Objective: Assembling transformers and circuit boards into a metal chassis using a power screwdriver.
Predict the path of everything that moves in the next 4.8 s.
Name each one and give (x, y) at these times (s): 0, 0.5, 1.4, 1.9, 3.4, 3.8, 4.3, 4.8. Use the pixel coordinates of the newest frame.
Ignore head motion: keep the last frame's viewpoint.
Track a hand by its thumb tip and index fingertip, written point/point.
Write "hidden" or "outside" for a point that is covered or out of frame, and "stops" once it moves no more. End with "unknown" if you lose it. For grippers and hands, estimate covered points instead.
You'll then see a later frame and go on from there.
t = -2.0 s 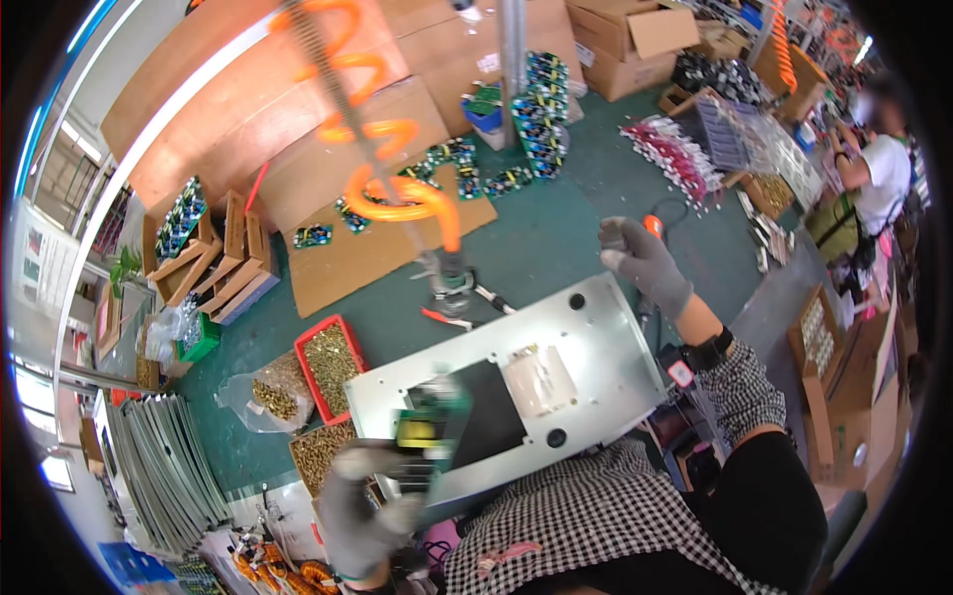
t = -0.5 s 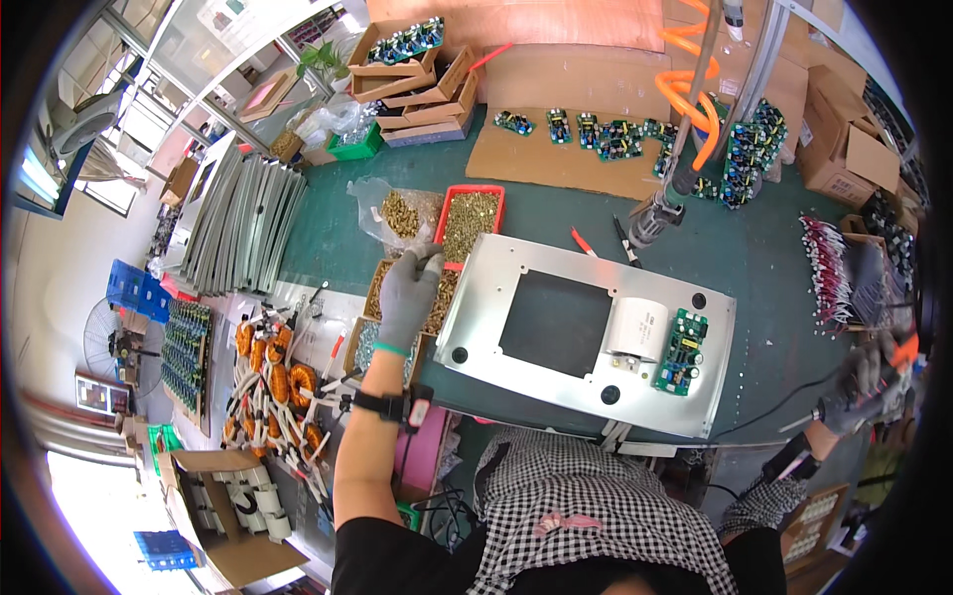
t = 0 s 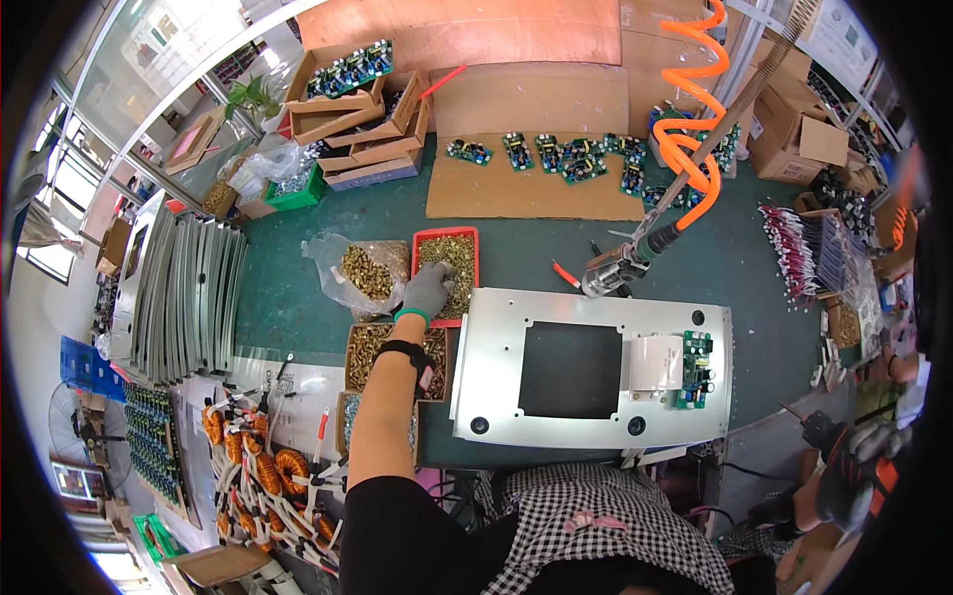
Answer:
green circuit board: (694, 369) (694, 369) (694, 369) (694, 369) (692, 365) (692, 364) (689, 364) (689, 346)
orange electric screwdriver: (856, 454) (850, 461) (880, 432) (898, 389) (854, 277) (851, 282) (845, 277) (821, 299)
handful of brass screws: (445, 272) (427, 266) (697, 412) (710, 397) hidden hidden hidden hidden
left hand: (452, 282)/(449, 270) (421, 257)/(432, 257) (698, 425)/(700, 408) (709, 405)/(713, 387) (697, 408)/(701, 402) (699, 409)/(701, 403) (699, 405)/(700, 399) (714, 393)/(711, 380)
right hand: (868, 477)/(879, 451) (846, 491)/(898, 420) unknown

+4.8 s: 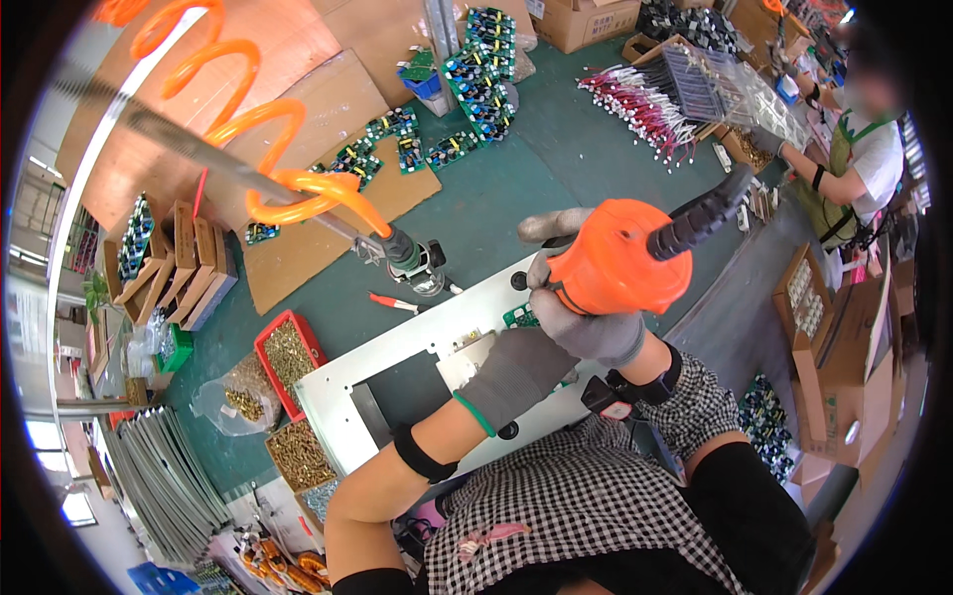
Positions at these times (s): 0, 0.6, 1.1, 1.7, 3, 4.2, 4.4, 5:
green circuit board: (523, 318) (529, 353) stops
orange electric screwdriver: (610, 265) (662, 426) (645, 454) (652, 412) (616, 403) (688, 457) (688, 458) (686, 382)
left hand: (577, 353)/(569, 338) (436, 391)/(512, 365) (470, 421)/(499, 392) (517, 407)/(523, 389) (511, 397)/(523, 390) (518, 423)/(543, 406) (524, 424)/(545, 403) (533, 418)/(547, 407)
right hand: (547, 282)/(549, 224) (657, 459)/(727, 310) (644, 488)/(711, 376) (588, 423)/(637, 370) (544, 407)/(548, 380) (648, 482)/(713, 407) (644, 482)/(703, 408) (609, 394)/(661, 337)

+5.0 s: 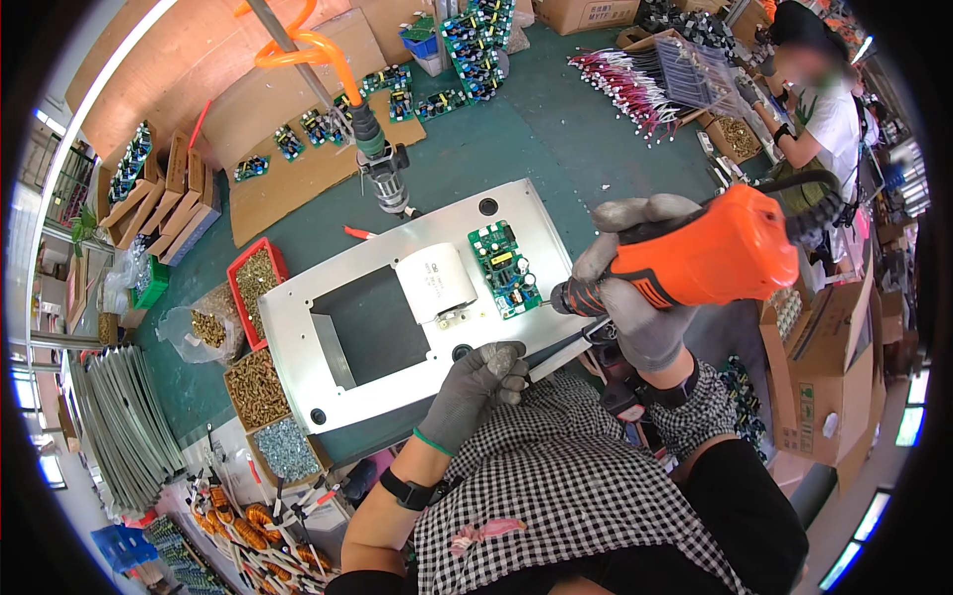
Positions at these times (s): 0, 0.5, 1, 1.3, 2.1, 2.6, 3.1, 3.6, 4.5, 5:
orange electric screwdriver: (685, 262) (645, 245) (645, 247) (619, 248) (703, 269) (651, 156) (531, 115) (489, 120) (642, 199) (595, 184)
left hand: (506, 355)/(523, 350) (501, 338)/(519, 334) (498, 310)/(520, 333) (488, 306)/(518, 321) (488, 316)/(517, 331) (468, 321)/(481, 384) (267, 371)/(293, 405) (213, 322)/(234, 313) (261, 429)/(268, 415) (449, 401)/(465, 403)
right hand: (592, 286)/(647, 194) (566, 282)/(584, 212) (570, 273)/(596, 199) (548, 273)/(573, 208) (618, 318)/(681, 170) (560, 187)/(611, 79) (486, 157)/(502, 79) (454, 175)/(456, 102) (629, 205)/(636, 197) (546, 198)/(538, 202)

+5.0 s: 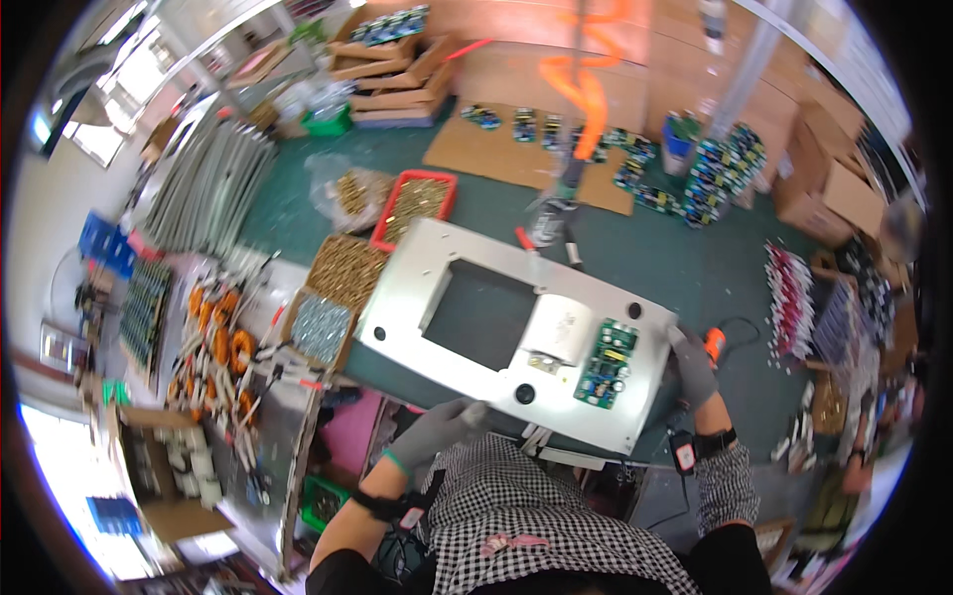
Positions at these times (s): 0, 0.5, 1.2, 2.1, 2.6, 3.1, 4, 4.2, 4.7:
green circuit board: (606, 363) (619, 376) (200, 525) outside (235, 563) (245, 521) (260, 520) (265, 515) (260, 525)
metal chassis plate with capacitor: (514, 330) (416, 369) (160, 481) outside (239, 549) (227, 512) (232, 512) (240, 508) (230, 513)
left hand: (485, 407)/(488, 418) (489, 422)/(500, 382) (201, 565)/(190, 531) outside outside (243, 563)/(250, 557) (262, 570)/(271, 566) (268, 574)/(276, 570) (265, 564)/(270, 561)
right hand: (671, 334)/(663, 332) (695, 338)/(681, 308) (205, 470)/(201, 424) outside/(195, 594) (213, 542)/(217, 537) (244, 515)/(246, 511) (258, 514)/(258, 511) (263, 509)/(263, 505) (261, 523)/(260, 519)

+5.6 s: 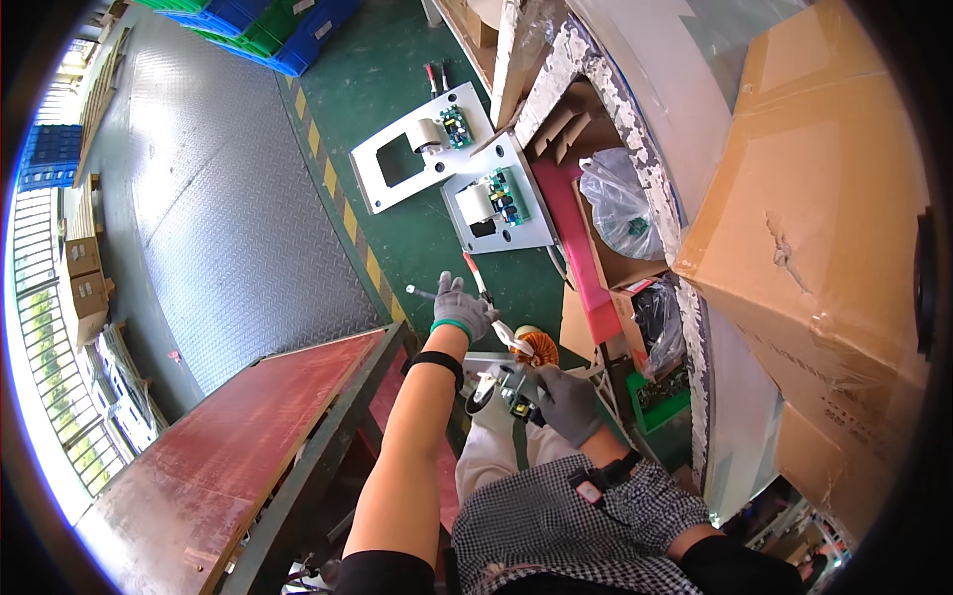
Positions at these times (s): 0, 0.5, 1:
green circuit board: (526, 406) (540, 307) (530, 313)
metal chassis plate with capacitor: (499, 370) (513, 277) (501, 296)
left hand: (496, 310)/(495, 304) (481, 261)/(469, 253) (484, 366)/(488, 363)
right hand: (543, 387)/(539, 378) (557, 290)/(557, 278) (557, 293)/(557, 283)

